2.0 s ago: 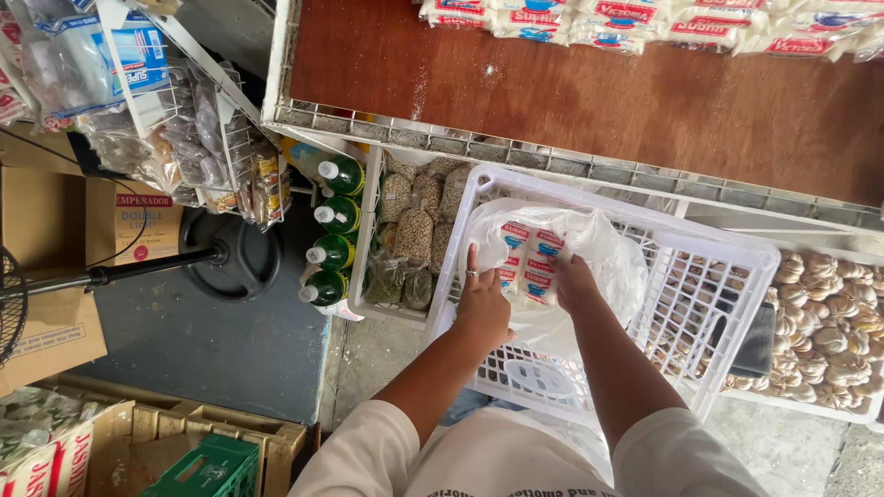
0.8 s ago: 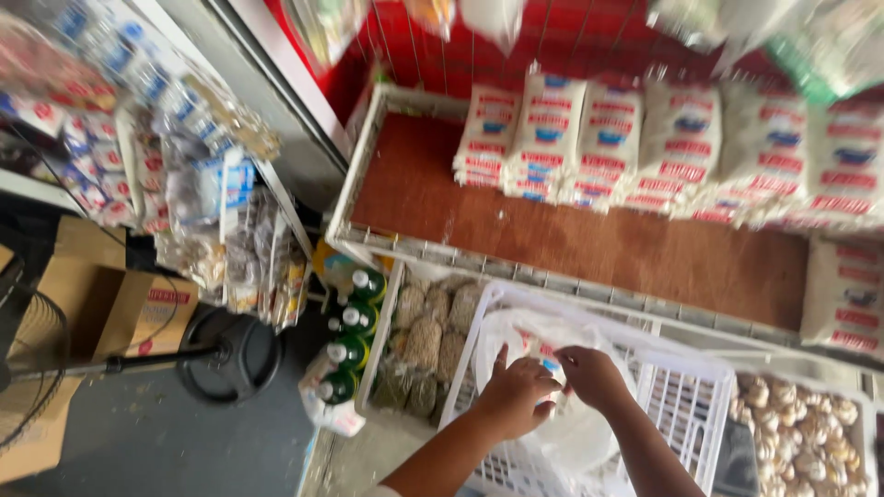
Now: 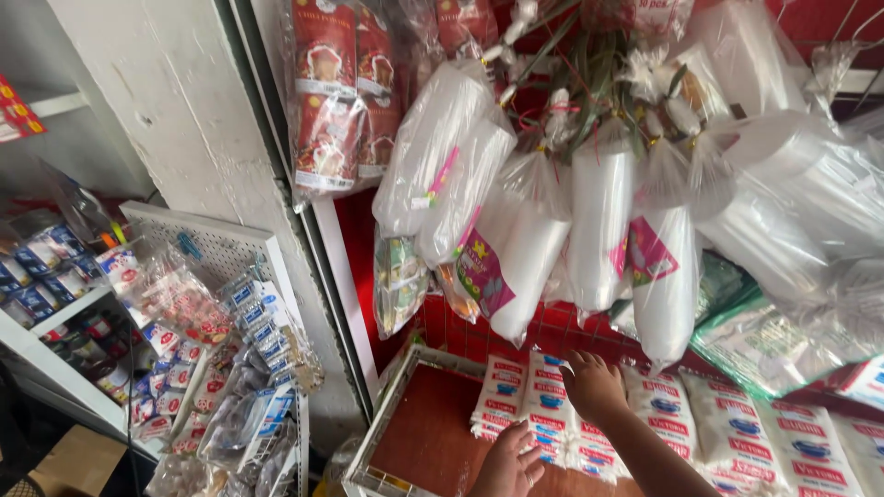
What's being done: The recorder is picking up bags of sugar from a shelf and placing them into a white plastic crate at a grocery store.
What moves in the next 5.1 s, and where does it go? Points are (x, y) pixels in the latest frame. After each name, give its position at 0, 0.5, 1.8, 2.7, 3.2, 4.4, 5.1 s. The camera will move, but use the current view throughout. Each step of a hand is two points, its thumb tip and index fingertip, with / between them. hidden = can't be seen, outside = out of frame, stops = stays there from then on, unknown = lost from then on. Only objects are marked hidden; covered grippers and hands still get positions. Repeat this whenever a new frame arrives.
Victoria sugar bag: (548, 391) (546, 391) outside outside outside outside outside
left hand: (523, 422)/(522, 424) (521, 413)/(528, 418) outside outside outside outside outside
right hand: (564, 368)/(565, 348) (551, 368)/(564, 356) outside/(540, 477) outside outside outside outside

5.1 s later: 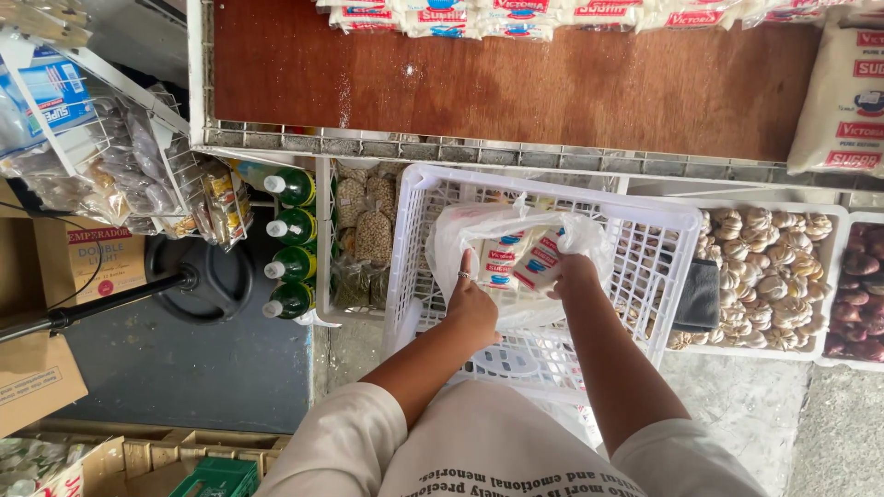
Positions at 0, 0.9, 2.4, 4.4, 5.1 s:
Victoria sugar bag: (541, 260) (545, 262) (547, 234) stops
Victoria sugar bag: (362, 4) (362, 4) (362, 4) outside (366, 139)
white plastic bag: (518, 262) (521, 264) (492, 260) stops
left hand: (496, 344)/(465, 317) (500, 335)/(465, 319) (446, 172)/(443, 139) (402, 3)/(418, 9) (382, 161)/(388, 125)
right hand: (557, 248)/(554, 253) (547, 253)/(571, 245) (518, 150)/(505, 141) outside (419, 67)/(418, 47)

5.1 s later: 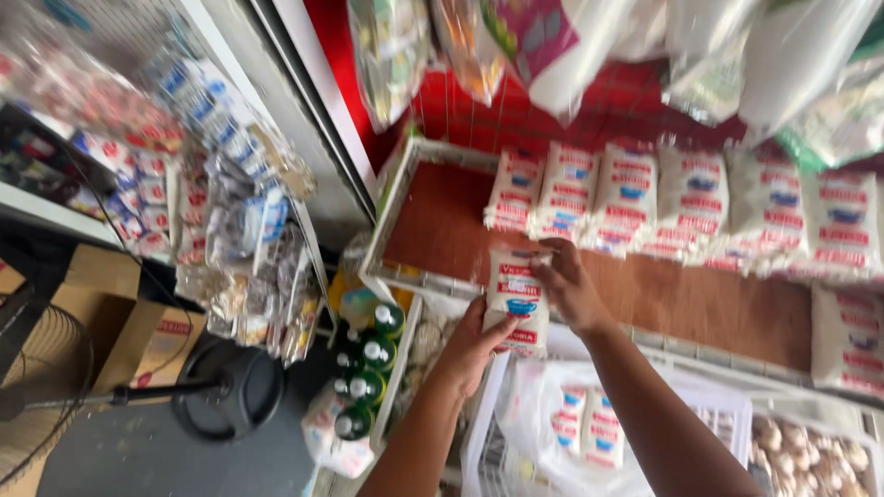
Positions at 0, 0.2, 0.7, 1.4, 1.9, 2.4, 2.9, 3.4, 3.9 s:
Victoria sugar bag: (518, 300) (519, 324) (514, 354) (530, 356) (544, 374) (572, 370) (588, 421) (522, 393) (511, 389)
white plastic bag: (566, 428) (566, 428) (566, 428) (566, 428) (566, 428) (566, 428) (566, 428) (575, 380) (576, 366)
left hand: (511, 317)/(509, 295) (510, 350)/(504, 322) (491, 357)/(534, 361) (518, 381)/(498, 362) (522, 398)/(520, 377) (565, 415)/(566, 394) (568, 462)/(571, 409) (507, 445)/(493, 429) (505, 435)/(496, 420)
right hand: (535, 263)/(532, 252) (541, 290)/(532, 281) (538, 332)/(528, 312) (564, 331)/(534, 331) (578, 343)/(546, 339) (599, 360)/(557, 360) (589, 413)/(584, 410) (523, 379)/(524, 373) (512, 386)/(534, 373)

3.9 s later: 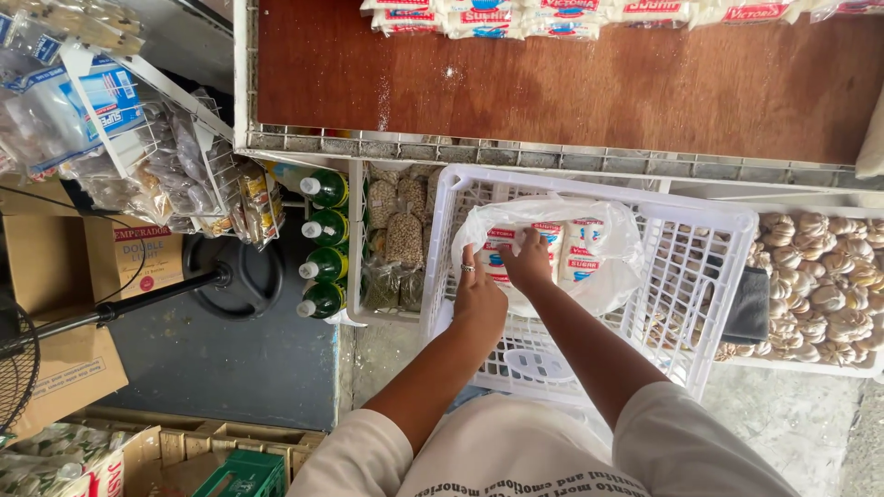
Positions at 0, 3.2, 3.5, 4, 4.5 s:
Victoria sugar bag: (402, 7) (392, 202) (430, 231) (432, 233) (445, 236)
white plastic bag: (547, 255) hidden (533, 282) stops
left hand: (487, 312)/(478, 297) (433, 216)/(448, 193) (453, 241)/(459, 214) (461, 258)/(460, 229) (482, 291)/(464, 233)
right hand: (502, 250)/(528, 231) (411, 149)/(427, 128) (462, 164)/(467, 159) (472, 186)/(492, 164) (533, 191)/(498, 192)

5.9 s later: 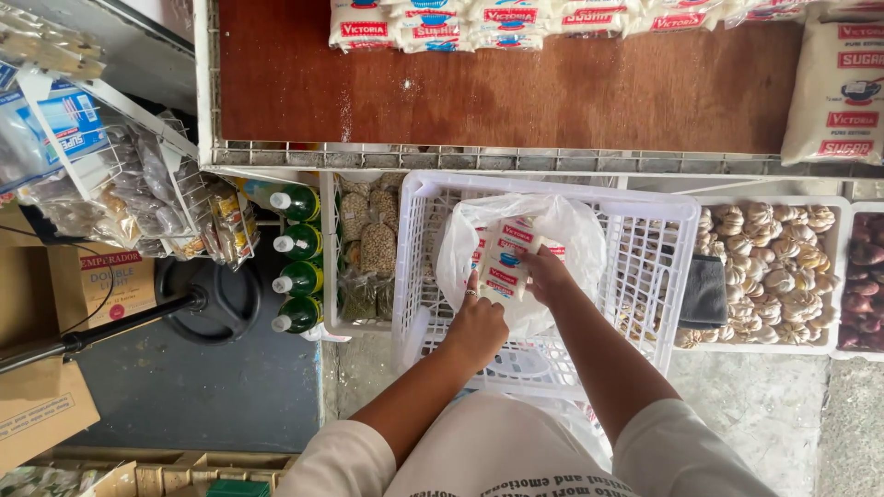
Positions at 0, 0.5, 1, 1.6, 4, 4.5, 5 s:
Victoria sugar bag: (510, 258) (514, 258) (506, 257) (486, 241) stops
Victoria sugar bag: (362, 21) (362, 21) (362, 21) (362, 21) (354, 61) (310, 112) (397, 225)
left hand: (487, 328)/(485, 330) (485, 337)/(487, 336) (483, 335)/(485, 334) (505, 317)/(520, 289) unknown
right hand: (519, 249)/(516, 239) (515, 253)/(535, 244) (504, 259)/(534, 227) (588, 226)/(580, 224) (339, 72)/outside (302, 130)/(302, 55) (388, 196)/(382, 166)

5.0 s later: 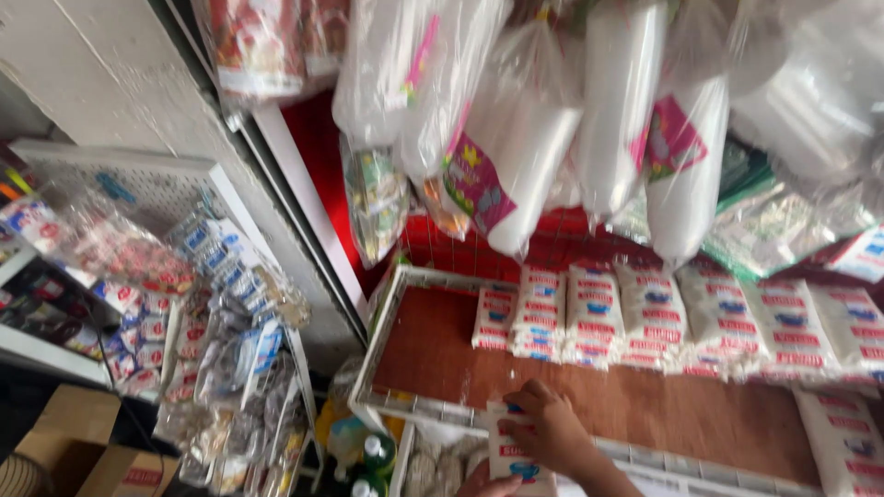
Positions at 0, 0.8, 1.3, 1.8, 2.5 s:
Victoria sugar bag: (519, 451) (550, 461) (584, 469) (590, 492) outside
right hand: (509, 427)/(505, 404) (569, 425)/(565, 423) (613, 455)/(582, 451) (615, 493)/(601, 485) outside

